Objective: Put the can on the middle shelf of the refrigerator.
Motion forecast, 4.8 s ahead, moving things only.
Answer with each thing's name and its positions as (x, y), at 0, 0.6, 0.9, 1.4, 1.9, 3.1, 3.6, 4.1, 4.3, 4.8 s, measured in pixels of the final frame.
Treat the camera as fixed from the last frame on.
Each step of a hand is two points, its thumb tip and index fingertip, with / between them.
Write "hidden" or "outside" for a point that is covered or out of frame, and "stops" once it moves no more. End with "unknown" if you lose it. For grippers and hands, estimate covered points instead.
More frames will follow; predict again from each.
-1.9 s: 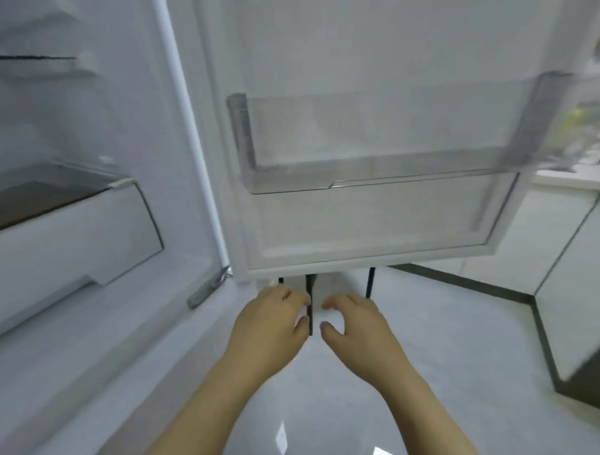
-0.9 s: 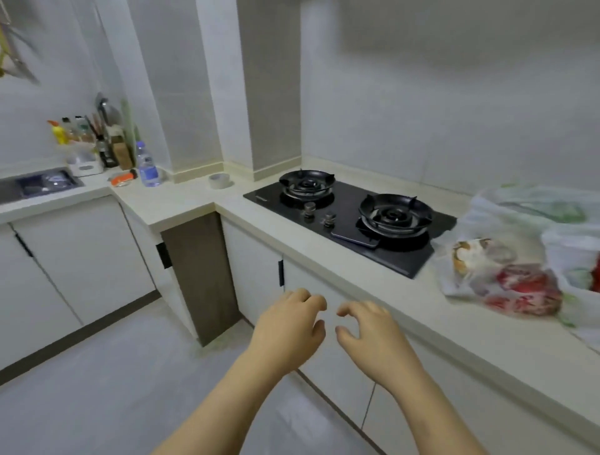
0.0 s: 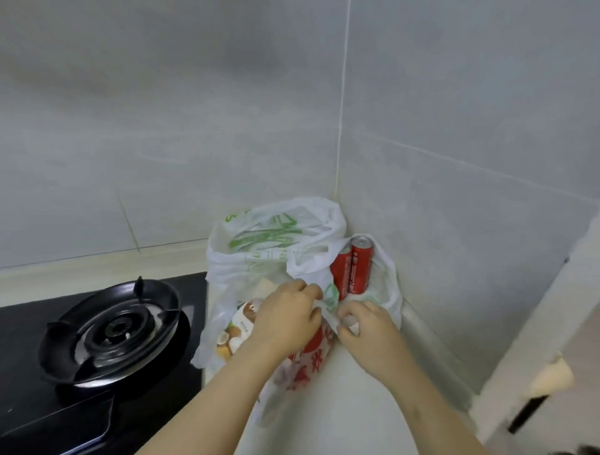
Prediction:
red cola can: (341, 272) (341, 272) (341, 272) (341, 272) (343, 276) (341, 278) (349, 286) (347, 286) (348, 282) (322, 232)
red cola can: (360, 265) (360, 265) (358, 264) (359, 266) (360, 272) (361, 274) (372, 289) (370, 290) (371, 284) (357, 230)
left hand: (319, 300)/(321, 286) (340, 265)/(345, 263) (346, 266)/(350, 258) (345, 267)/(344, 265) (341, 267)/(342, 266) (344, 270)/(338, 246) (353, 278)/(344, 252) (350, 281)/(345, 251) (349, 277)/(346, 248) (337, 230)/(323, 199)
right hand: (338, 322)/(334, 312) (366, 266)/(363, 257) (360, 255)/(357, 234) (360, 256)/(358, 247) (362, 271)/(372, 264) (364, 267)/(373, 257) (368, 271)/(374, 251) (370, 281)/(369, 260) (370, 275)/(371, 250) (349, 229)/(361, 196)

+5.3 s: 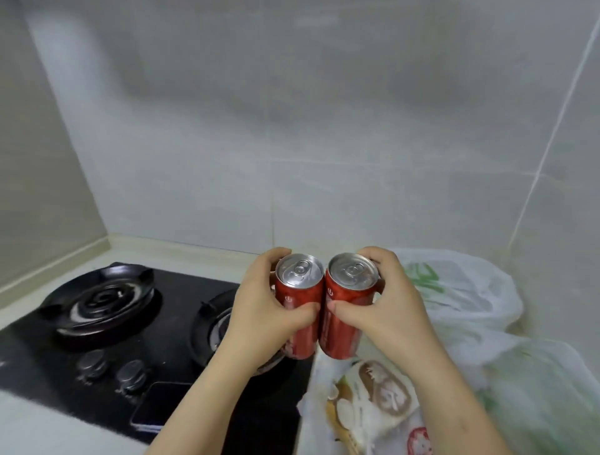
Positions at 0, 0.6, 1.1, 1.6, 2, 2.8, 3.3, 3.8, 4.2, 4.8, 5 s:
red cola can: (299, 306) outside hidden hidden hidden hidden hidden hidden hidden hidden hidden
red cola can: (347, 306) outside hidden hidden hidden hidden hidden hidden hidden hidden hidden
left hand: (314, 309)/(297, 252) outside unknown
right hand: (327, 306)/(350, 259) outside unknown

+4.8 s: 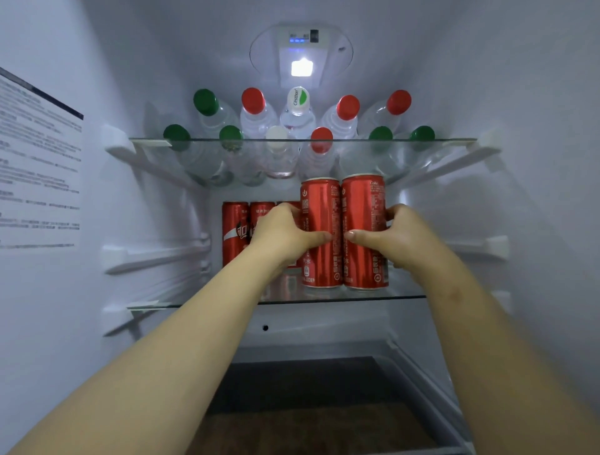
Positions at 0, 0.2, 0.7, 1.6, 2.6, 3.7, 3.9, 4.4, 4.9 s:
red cola can: (321, 233) (323, 233) (326, 233) (338, 234) stops
left hand: (335, 232)/(308, 211) (336, 234)/(317, 220) (336, 234)/(320, 229) (342, 234)/(330, 223) (339, 263)/(352, 237) (332, 259)/(334, 245) (330, 257)/(329, 251) (339, 254)/(339, 239) outside/(373, 426)
right hand: (342, 233)/(366, 214) (341, 234)/(362, 218) (336, 236)/(358, 222) (367, 237)/(374, 227) (350, 264)/(353, 258) (350, 263)/(353, 257) (350, 258)/(352, 253) (352, 251)/(357, 224) outside/(437, 445)

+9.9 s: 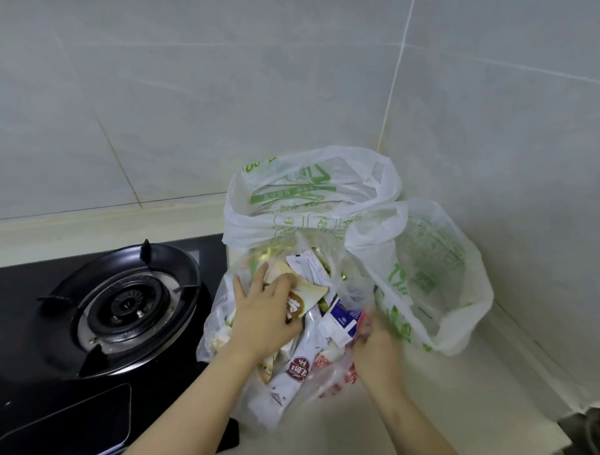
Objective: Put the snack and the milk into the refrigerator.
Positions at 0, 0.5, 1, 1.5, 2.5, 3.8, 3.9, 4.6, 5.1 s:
shredded coconut snack packet: (281, 310) (264, 312) (264, 312) (279, 320) (268, 349) (143, 301) (123, 323) hidden hidden
left hand: (302, 312)/(297, 274) (336, 297)/(326, 276) (341, 284)/(350, 260) (318, 310)/(310, 288) (246, 325)/(257, 303) (74, 311)/(105, 346) (45, 339)/(88, 370) unknown
right hand: (359, 336)/(351, 319) (365, 328)/(364, 318) (374, 285)/(365, 297) (327, 311)/(333, 287) (273, 336)/(279, 317) (148, 298)/(142, 310) (128, 316)/(124, 329) unknown

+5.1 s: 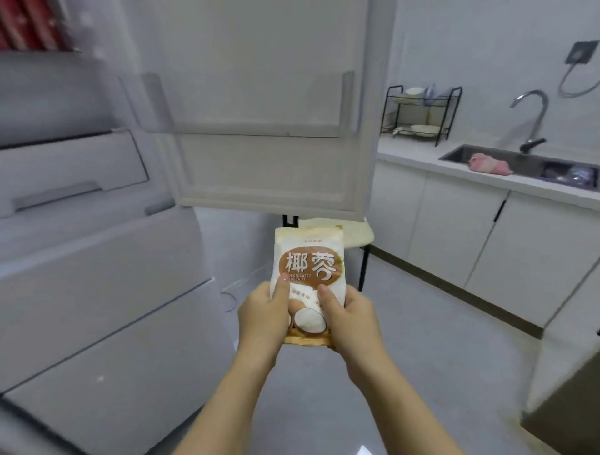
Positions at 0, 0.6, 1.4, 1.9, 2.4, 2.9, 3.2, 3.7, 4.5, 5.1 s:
shredded coconut snack packet: (309, 285) (80, 210) outside outside outside outside outside outside hidden hidden
left hand: (281, 272)/(294, 286) (48, 208)/(62, 218) outside outside outside outside outside (90, 173)/(92, 168) (279, 241)/(294, 234) outside
right hand: (319, 285)/(311, 288) (91, 211)/(86, 216) outside outside outside outside outside (104, 168)/(108, 159) (282, 253)/(294, 248) outside

